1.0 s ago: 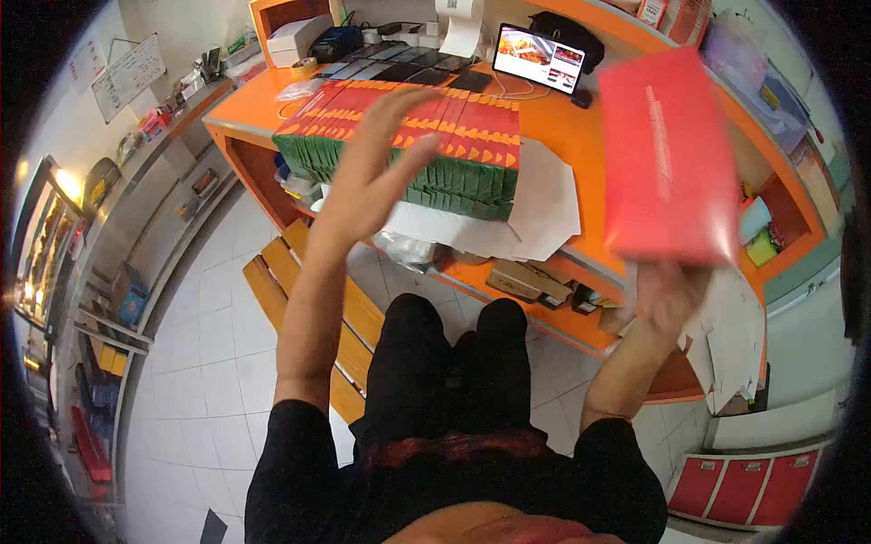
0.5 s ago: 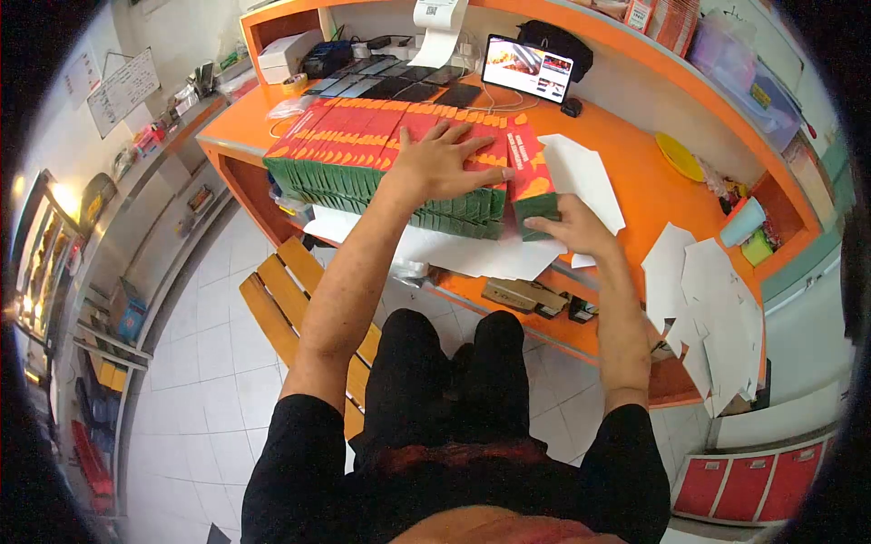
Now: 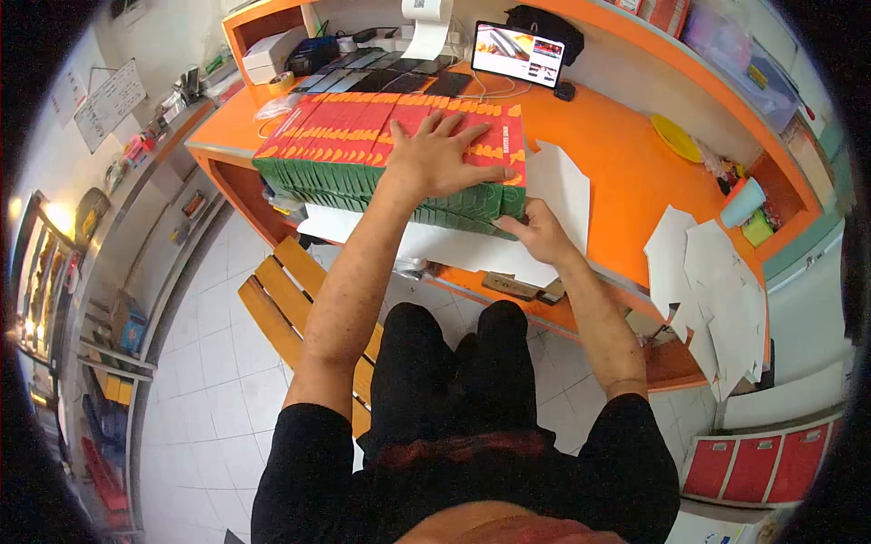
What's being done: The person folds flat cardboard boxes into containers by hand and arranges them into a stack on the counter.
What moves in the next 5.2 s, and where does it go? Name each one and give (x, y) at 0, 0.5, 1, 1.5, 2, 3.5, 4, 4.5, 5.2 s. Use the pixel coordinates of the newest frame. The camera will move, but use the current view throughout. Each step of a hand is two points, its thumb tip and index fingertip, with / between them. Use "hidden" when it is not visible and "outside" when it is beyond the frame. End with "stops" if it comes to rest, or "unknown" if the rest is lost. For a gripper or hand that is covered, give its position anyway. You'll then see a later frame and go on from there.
flat red and green box blank with white back: (719, 295) (719, 295) (719, 295) (719, 295) (719, 295) (719, 286) (719, 289) (726, 291) (411, 219)
left hand: (507, 183)/(477, 126) (506, 180)/(476, 122) (507, 185)/(478, 126) (478, 218)/(480, 126) (476, 215)/(482, 131) (513, 311)/(519, 282) (507, 322)/(512, 292) (514, 330)/(521, 306) (414, 312)/(406, 294)
right hand: (496, 227)/(488, 218) (518, 148)/(518, 143) (520, 121)/(480, 118) (551, 160)/(514, 159) (488, 198)/(486, 182) (706, 326)/(715, 314) (714, 317)/(715, 329) (768, 302)/(767, 308) (572, 319)/(594, 284)

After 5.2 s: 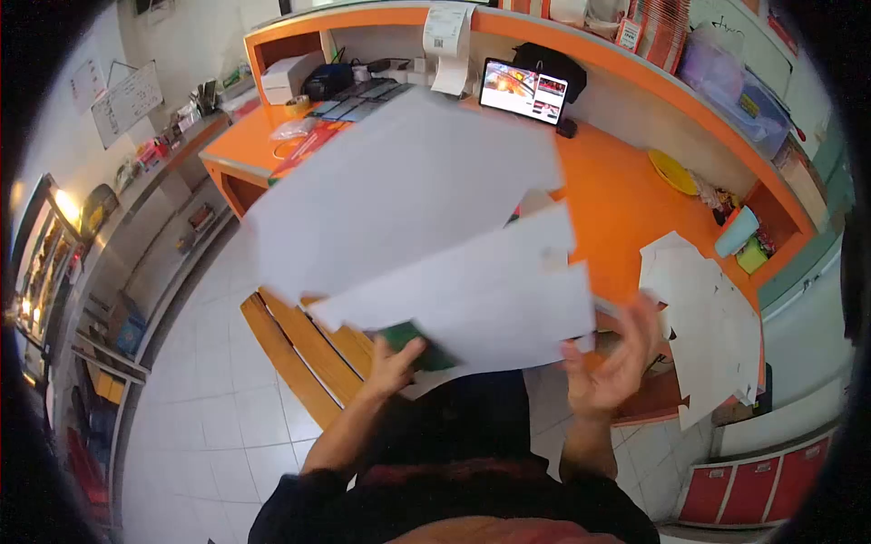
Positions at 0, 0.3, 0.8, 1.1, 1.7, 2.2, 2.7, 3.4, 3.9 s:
flat red and green box blank with white back: (422, 242) (315, 359) (338, 364) (328, 342) (335, 338) (326, 355) (367, 399) (359, 356) (365, 364)
left hand: (417, 332)/(409, 316) (349, 364)/(331, 352) (331, 368)/(334, 356) (377, 363)/(387, 355) (371, 361)/(392, 364) (413, 377)/(408, 362) (410, 390)/(412, 374) (407, 389)/(402, 377) (395, 370)/(391, 354)
right hand: (563, 337)/(584, 305) (439, 372)/(421, 347) (406, 369)/(393, 353) (422, 377)/(413, 351) (410, 375)/(401, 357) (414, 378)/(412, 358) (418, 383)/(419, 369) (410, 373)/(404, 359) (397, 365)/(391, 353)

